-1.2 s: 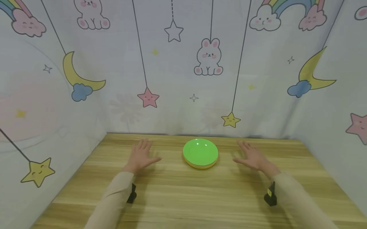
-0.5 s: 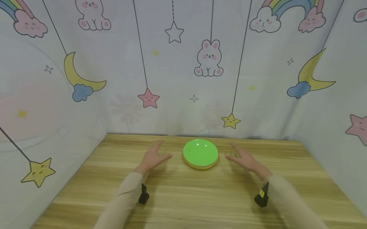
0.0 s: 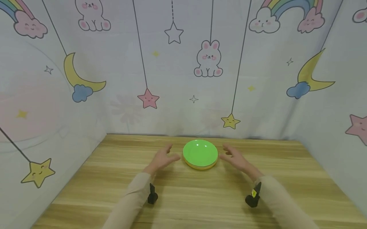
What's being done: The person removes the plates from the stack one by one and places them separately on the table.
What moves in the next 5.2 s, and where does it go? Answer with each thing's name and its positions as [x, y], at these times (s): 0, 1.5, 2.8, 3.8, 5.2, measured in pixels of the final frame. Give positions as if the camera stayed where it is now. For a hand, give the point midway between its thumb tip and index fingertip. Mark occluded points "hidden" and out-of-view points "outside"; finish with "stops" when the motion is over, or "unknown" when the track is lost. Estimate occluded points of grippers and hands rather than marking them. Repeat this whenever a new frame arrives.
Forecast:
green plate: [200, 153] [200, 152] [202, 154] [205, 153] [210, 153]
left hand: [173, 149] [186, 152] stops
right hand: [218, 148] [209, 151] [211, 152] [215, 150] [221, 151]

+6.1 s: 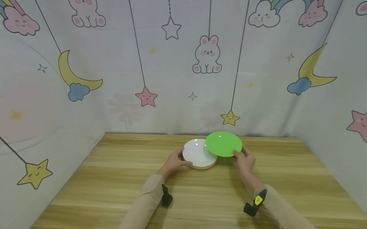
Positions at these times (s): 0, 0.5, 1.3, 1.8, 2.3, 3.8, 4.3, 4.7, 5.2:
green plate: [224, 144] [232, 145] [239, 151] [239, 153] stops
right hand: [234, 147] [241, 148] [250, 154] [250, 156] [251, 156] [251, 160] [252, 160] [253, 158] [243, 150]

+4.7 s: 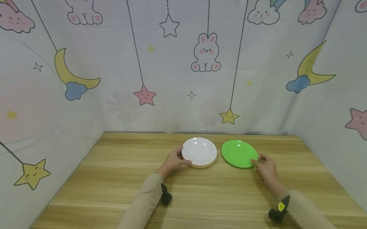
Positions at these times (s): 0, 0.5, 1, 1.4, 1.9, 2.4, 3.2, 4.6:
right hand: [252, 156] [242, 148] [227, 145] [218, 146] [211, 148] [208, 150] [209, 150] [215, 147]

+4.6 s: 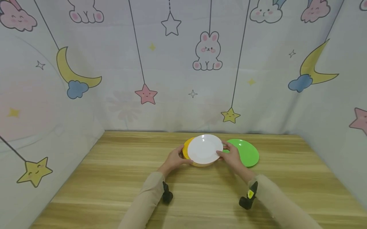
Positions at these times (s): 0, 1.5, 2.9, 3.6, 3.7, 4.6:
white plate: [205, 149] [250, 143] [276, 147] [281, 151] [281, 152] [280, 155]
right hand: [216, 146] [261, 148] [285, 153] [291, 158] [291, 158] [290, 163]

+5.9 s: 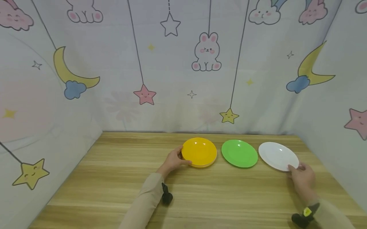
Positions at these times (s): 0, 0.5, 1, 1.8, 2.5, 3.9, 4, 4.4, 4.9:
right hand: [291, 165] [282, 156] [256, 146] [222, 148] [212, 150] [212, 151] [212, 150] [213, 149] [217, 147]

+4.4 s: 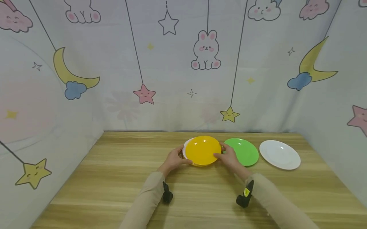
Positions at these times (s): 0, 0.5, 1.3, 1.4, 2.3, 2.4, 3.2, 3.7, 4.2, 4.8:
yellow plate: [204, 150] [206, 149] [218, 151] [220, 151] [240, 161] [243, 162] [253, 179] [256, 188] stops
right hand: [214, 148] [217, 146] [230, 150] [232, 150] [252, 161] [255, 163] [265, 178] [268, 185] [269, 188] [269, 188]

